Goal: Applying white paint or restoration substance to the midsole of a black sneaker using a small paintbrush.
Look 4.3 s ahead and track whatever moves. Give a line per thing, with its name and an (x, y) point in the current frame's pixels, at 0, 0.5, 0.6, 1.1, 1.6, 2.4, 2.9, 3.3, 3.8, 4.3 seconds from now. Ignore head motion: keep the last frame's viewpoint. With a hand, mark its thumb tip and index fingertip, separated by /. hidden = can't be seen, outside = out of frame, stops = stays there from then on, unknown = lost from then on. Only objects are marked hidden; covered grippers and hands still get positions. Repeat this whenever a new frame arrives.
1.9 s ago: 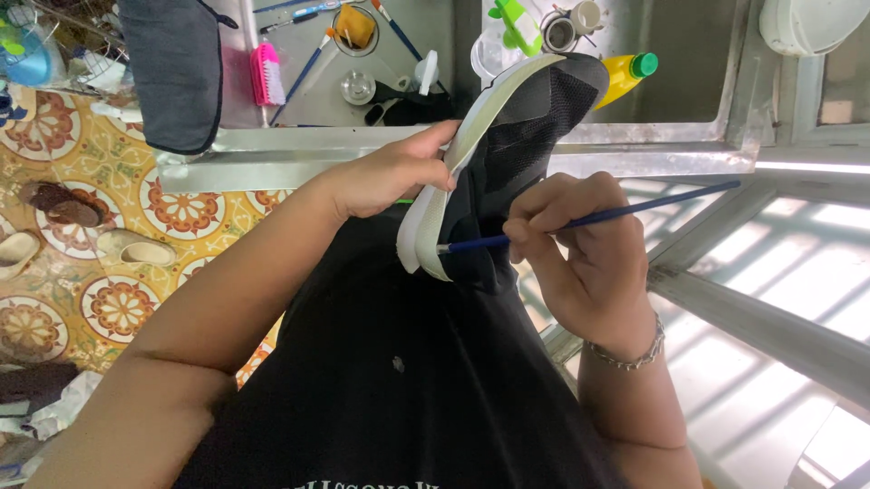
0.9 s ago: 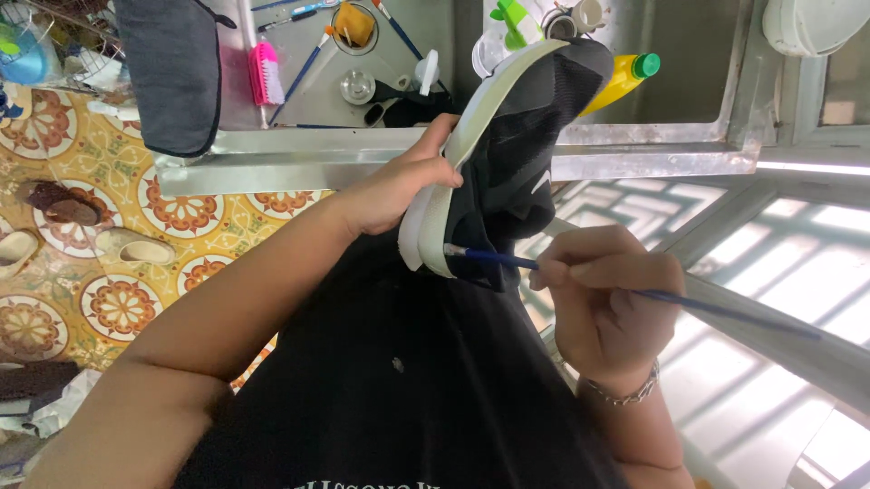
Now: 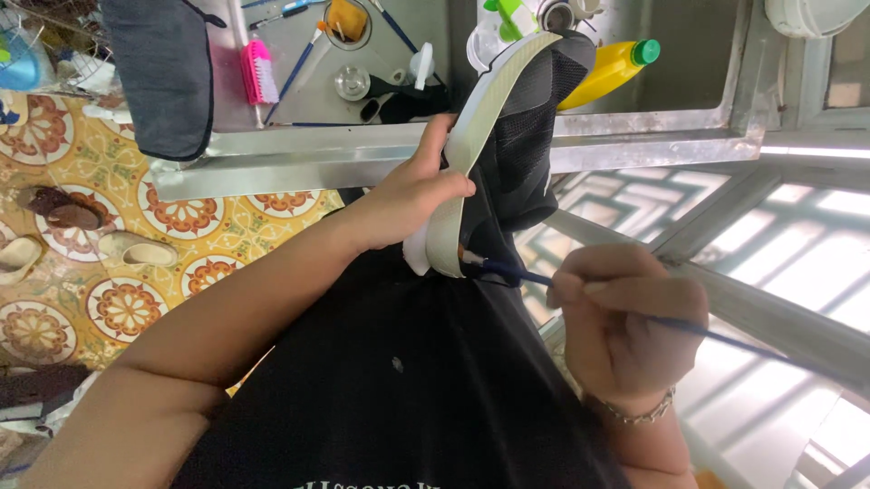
black sneaker with white sole: (496, 152) (503, 154) (503, 154) (489, 143) (515, 128) (541, 128) (536, 134) (495, 124) (437, 121) (431, 126)
blue-handled paintbrush: (655, 319) (672, 305) (674, 310) (801, 206) (591, 228) (606, 221) (592, 223) (671, 221) (695, 166) (664, 115)
left hand: (467, 184)/(469, 122) (471, 187)/(463, 115) (475, 189)/(471, 123) (462, 166)/(461, 120) (491, 144)/(472, 89) (518, 179)/(494, 88) (504, 178)/(522, 141) (470, 142)/(466, 101) (405, 146)/(402, 103) (393, 180)/(394, 114)
right hand: (571, 272)/(624, 282) (593, 257)/(645, 271) (597, 258)/(653, 274) (796, 320)/(792, 274) (554, 220)/(552, 209) (539, 205)/(562, 228) (521, 243)/(546, 213) (718, 238)/(693, 191) (701, 157)/(721, 160) (652, 104)/(678, 101)

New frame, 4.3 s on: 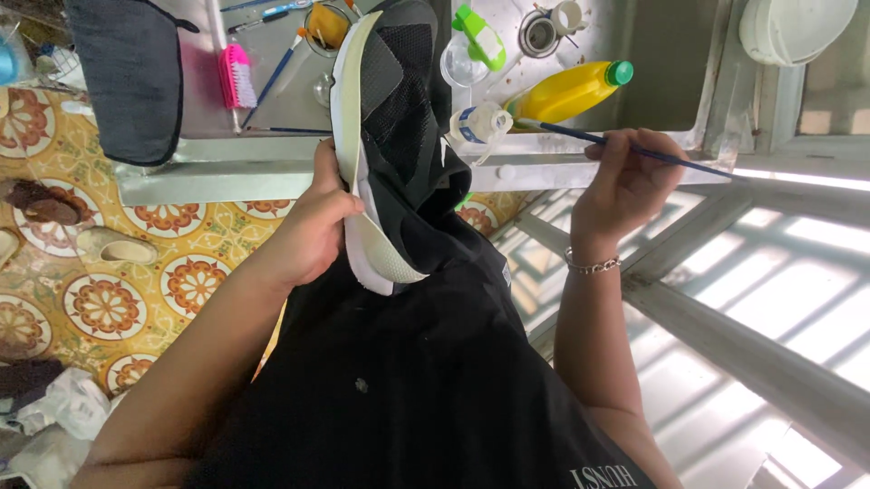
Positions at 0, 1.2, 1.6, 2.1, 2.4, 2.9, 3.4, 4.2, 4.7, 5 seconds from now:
black sneaker with white sole: (397, 149) (393, 151) (388, 154) (391, 151) (398, 148) (405, 153) (421, 158) (427, 167) stops
blue-handled paintbrush: (631, 148) (537, 115) (594, 134) (639, 148) (633, 153) (635, 160) (659, 219) (547, 302) (536, 293) (551, 254)
left hand: (355, 203)/(362, 135) (355, 230)/(351, 138) (352, 236)/(347, 139) (347, 231)/(352, 134) (352, 228)/(360, 136) (353, 226)/(367, 124) (359, 215)/(396, 133) (367, 225)/(403, 143) (366, 219)/(399, 136) (377, 219)/(401, 136)
right hand: (619, 136)/(644, 136) (512, 117)/(525, 112) (575, 125)/(595, 119) (648, 135)/(660, 139) (648, 142)/(652, 153) (645, 150)/(649, 160) (729, 221)/(721, 222) (469, 243)/(502, 263) (471, 260)/(519, 269) (491, 234)/(529, 245)

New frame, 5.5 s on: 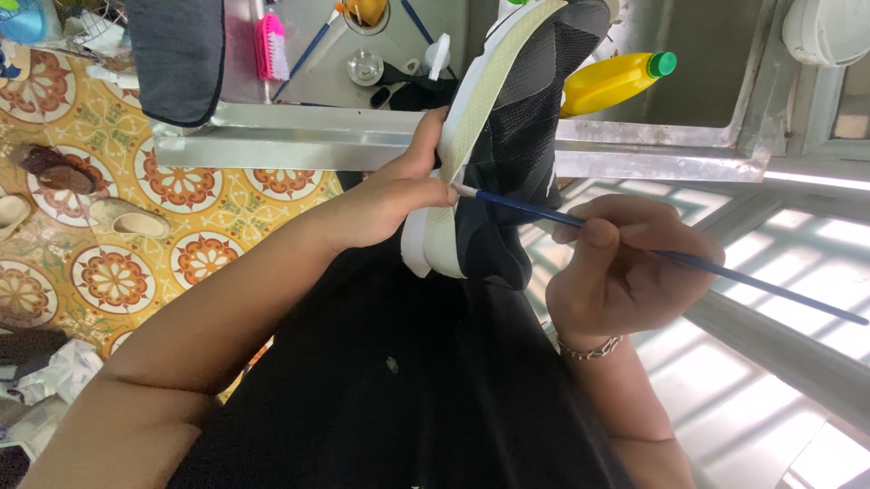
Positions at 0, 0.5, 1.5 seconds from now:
blue-handled paintbrush: (655, 251) (635, 233) (654, 217)
right hand: (599, 219)/(642, 230) (563, 222)/(605, 227) (576, 210)/(621, 212)

